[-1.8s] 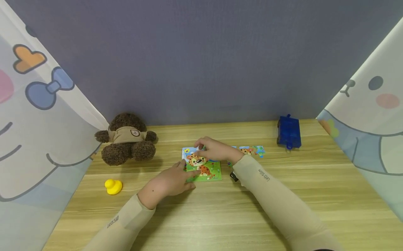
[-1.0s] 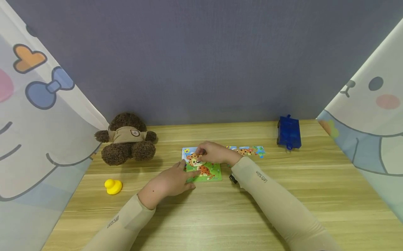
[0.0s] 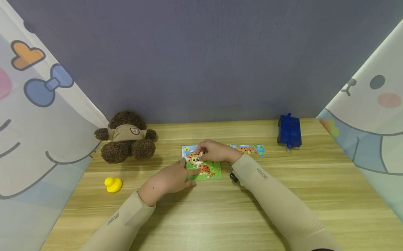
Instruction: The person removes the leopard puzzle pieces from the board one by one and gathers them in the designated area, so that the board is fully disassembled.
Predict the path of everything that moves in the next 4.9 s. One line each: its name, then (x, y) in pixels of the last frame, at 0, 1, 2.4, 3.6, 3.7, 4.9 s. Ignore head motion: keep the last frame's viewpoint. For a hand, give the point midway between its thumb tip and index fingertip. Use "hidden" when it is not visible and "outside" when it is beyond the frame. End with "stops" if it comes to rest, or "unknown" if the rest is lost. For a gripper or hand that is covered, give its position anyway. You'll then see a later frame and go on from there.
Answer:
leopard face puzzle piece: (200, 160) (202, 160) (210, 154) (248, 160) stops
left hand: (197, 181) (197, 181) (198, 180) (207, 180) stops
right hand: (197, 160) (198, 159) (203, 150) (248, 159) (247, 159) (245, 163)

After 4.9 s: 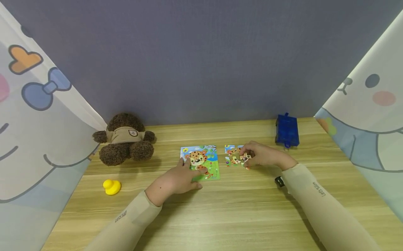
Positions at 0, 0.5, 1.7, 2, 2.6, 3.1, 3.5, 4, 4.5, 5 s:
blue and green edge puzzle piece: (213, 160) (213, 160) (213, 160) (213, 160) (212, 163) (211, 163) (211, 162) (210, 161) (213, 156) (240, 151)
right hand: (243, 163) (243, 161) (206, 153) (202, 159) (203, 162) (202, 163) (202, 162) (202, 160) (207, 152) (237, 146)

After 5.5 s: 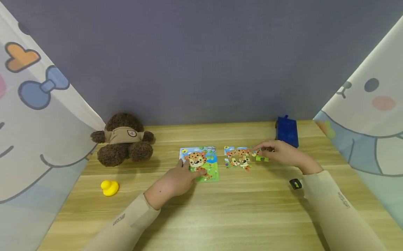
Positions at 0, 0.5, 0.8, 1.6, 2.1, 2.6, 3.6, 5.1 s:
left hand: (200, 178) (200, 178) (200, 178) (200, 178) (202, 175) (185, 168) (182, 170) (182, 170)
right hand: (258, 154) (256, 160) (257, 161) (258, 153) (236, 144) (200, 151) (180, 168) (185, 176)

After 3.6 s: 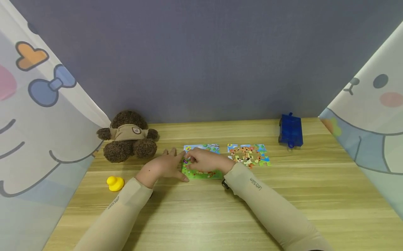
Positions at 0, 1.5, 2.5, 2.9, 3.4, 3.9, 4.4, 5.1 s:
green grass corner puzzle piece: (189, 172) (188, 169) (188, 169) (188, 169) (204, 161) (227, 161) (235, 173) (236, 175)
right hand: (184, 166) (188, 173) (187, 166) (187, 166) (202, 154) (227, 155) (237, 168) (237, 167)

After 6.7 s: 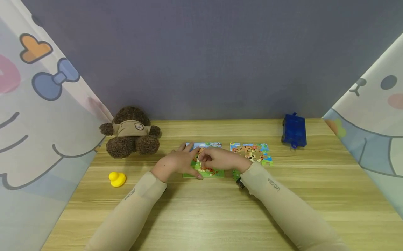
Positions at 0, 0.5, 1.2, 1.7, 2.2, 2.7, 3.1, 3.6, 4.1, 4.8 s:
leopard body puzzle piece: (205, 172) (205, 171) (204, 169) (204, 167) (228, 156) (256, 174) stops
right hand: (200, 166) (200, 170) (201, 168) (204, 165) (229, 155) (258, 173) (258, 174) (256, 173) (249, 162) (217, 162)

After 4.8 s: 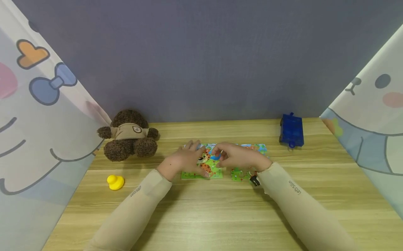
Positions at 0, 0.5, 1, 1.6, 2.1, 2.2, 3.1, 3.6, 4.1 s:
leopard tail corner puzzle piece: (216, 172) (215, 172) (214, 170) (214, 169) (215, 168) (214, 168) (263, 167) (272, 176) (270, 176)
right hand: (215, 163) (209, 170) (209, 173) (210, 172) (210, 170) (210, 170) (261, 167) (271, 176) (270, 175)

